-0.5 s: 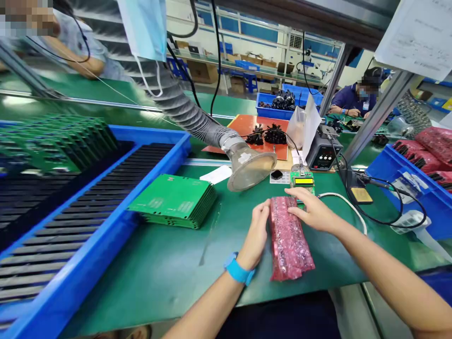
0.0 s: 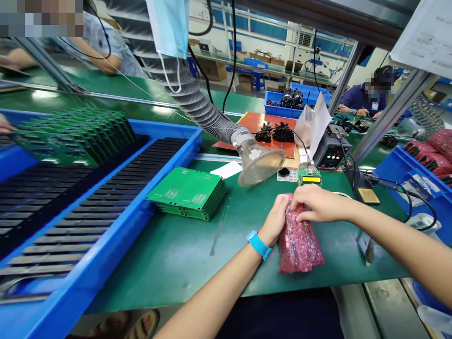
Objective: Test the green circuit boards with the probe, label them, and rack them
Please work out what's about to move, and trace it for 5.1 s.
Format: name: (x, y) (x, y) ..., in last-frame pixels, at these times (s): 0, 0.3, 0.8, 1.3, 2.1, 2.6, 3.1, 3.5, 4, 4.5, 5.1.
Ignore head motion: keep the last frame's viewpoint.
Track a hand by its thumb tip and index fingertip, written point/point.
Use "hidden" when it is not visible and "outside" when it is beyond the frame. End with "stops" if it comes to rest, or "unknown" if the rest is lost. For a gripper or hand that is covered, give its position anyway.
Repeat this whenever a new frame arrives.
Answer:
pink bubble wrap: (299, 241) (300, 241) (303, 252) (321, 238) (343, 252) (333, 266) (302, 256) (308, 259) (329, 253) (329, 249) (300, 233)
stack of green circuit boards: hidden hidden hidden (307, 241) (303, 245) (307, 249) (259, 220) (255, 223) (259, 222) stops
left hand: (289, 194)/(295, 199) (295, 197)/(297, 196) (298, 196)/(298, 196) (294, 221)/(280, 204) (294, 240)/(291, 220) (298, 235)/(297, 221) (263, 213)/(256, 208) (257, 213)/(249, 206) (303, 276)/(319, 265) (323, 274)/(337, 264) (257, 222)/(254, 216)
right hand: (296, 220)/(296, 212) (295, 215)/(300, 218) (293, 228)/(310, 242) (336, 204)/(328, 225) (354, 231)/(353, 232) (327, 250)/(317, 259) (326, 249)/(328, 234) (333, 246)/(339, 250) (340, 240)/(334, 235) (341, 234)/(323, 234) (356, 257)/(346, 235)

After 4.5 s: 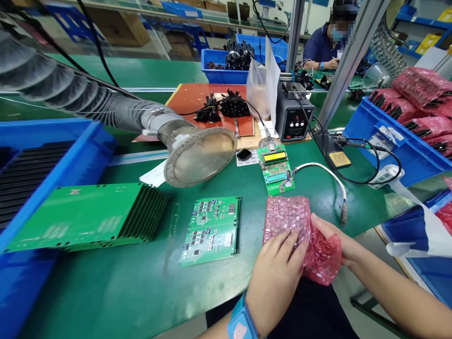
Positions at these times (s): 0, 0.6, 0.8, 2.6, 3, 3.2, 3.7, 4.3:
pink bubble wrap: (300, 234) (263, 229) (271, 222) hidden hidden hidden hidden hidden
stack of green circuit boards: (211, 230) (211, 230) (211, 230) (205, 235) (220, 236) (256, 222) (262, 227) (287, 248)
green circuit board: hidden (318, 230) (326, 225) (205, 229) (221, 230) (252, 199) (258, 207) (286, 243)
left hand: (297, 260)/(310, 245) (198, 238)/(198, 228) unknown
right hand: (310, 216)/(293, 218) (328, 235)/(318, 211) (338, 228)/(329, 204) unknown

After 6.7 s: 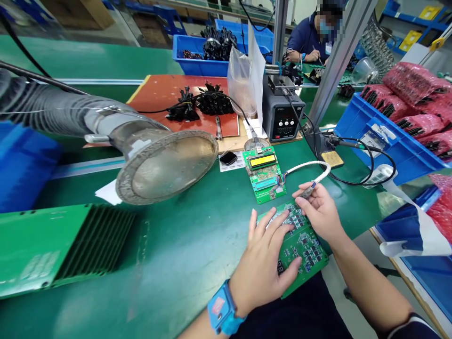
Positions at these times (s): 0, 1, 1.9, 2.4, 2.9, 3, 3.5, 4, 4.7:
left hand: (292, 257)/(296, 230) (302, 274)/(301, 250) (297, 267)/(299, 245) (271, 239)/(267, 212) stops
right hand: (297, 198)/(300, 190) (297, 205)/(296, 200) (296, 205)/(296, 201) (297, 206)/(297, 201) (299, 203)/(299, 199) stops

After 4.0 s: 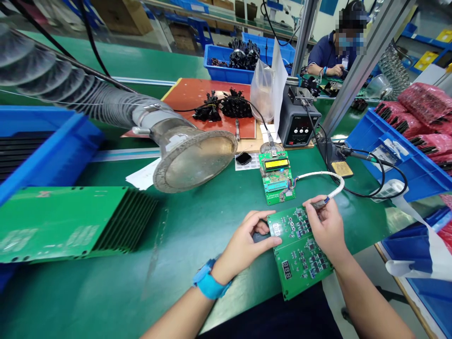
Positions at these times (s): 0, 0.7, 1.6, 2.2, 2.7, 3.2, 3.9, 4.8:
test probe with white cable: (319, 204) (320, 205) (320, 205) (321, 204) (340, 233) (337, 236) (338, 238) (339, 239)
right hand: (308, 206)/(311, 203) (310, 207)/(310, 203) (310, 206)/(311, 203) (310, 207)/(311, 202) (328, 238)/(327, 231) (324, 241)/(324, 235) (325, 242)/(325, 238) (327, 244)/(326, 239)

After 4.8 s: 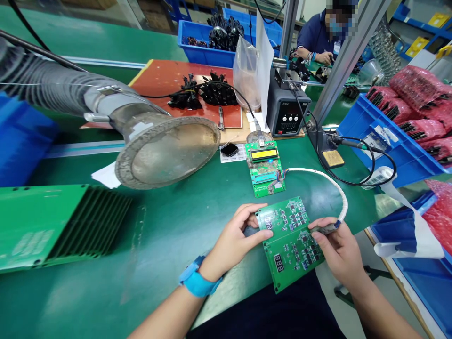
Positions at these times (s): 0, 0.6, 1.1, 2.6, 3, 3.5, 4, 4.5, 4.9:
green circuit board: (290, 242) (290, 242) (290, 242) (196, 242) stops
green circuit board: hidden hidden hidden (297, 239) (304, 234) (293, 236) (295, 237) (292, 236) (292, 235)
test probe with white cable: (328, 229) (328, 229) (329, 229) (335, 213) (343, 208) (332, 205) (312, 189) (305, 189) (305, 189)
left hand: (271, 230)/(268, 207) (271, 230)/(268, 207) (270, 230)/(268, 206) (303, 272)/(282, 202) (323, 284)/(309, 189) (300, 287)/(281, 234) (304, 277)/(299, 241) (301, 265)/(307, 251) (301, 264)/(307, 252)
right hand: (317, 234)/(316, 229) (316, 234)/(315, 229) (315, 235)/(315, 229) (328, 213)/(330, 207) (335, 209)/(336, 203) (327, 206)/(328, 201) (301, 193)/(304, 186) (296, 195)/(297, 188) (295, 195)/(296, 191)

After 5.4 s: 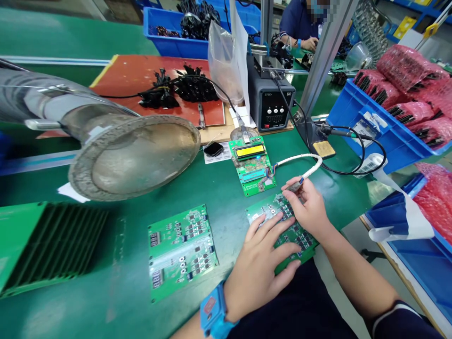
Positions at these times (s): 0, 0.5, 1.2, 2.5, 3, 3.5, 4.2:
test probe with white cable: (295, 186) (294, 187) (295, 187) (314, 213) stops
left hand: (295, 259)/(301, 252) (286, 258)/(286, 254) (288, 257)/(288, 247) (292, 258)/(293, 239) (291, 260)/(294, 238) (295, 260)/(296, 229) (297, 270)/(284, 208)
right hand: (286, 192)/(287, 189) (285, 193)/(286, 188) (285, 194)/(286, 189) (303, 220)/(302, 216) stops

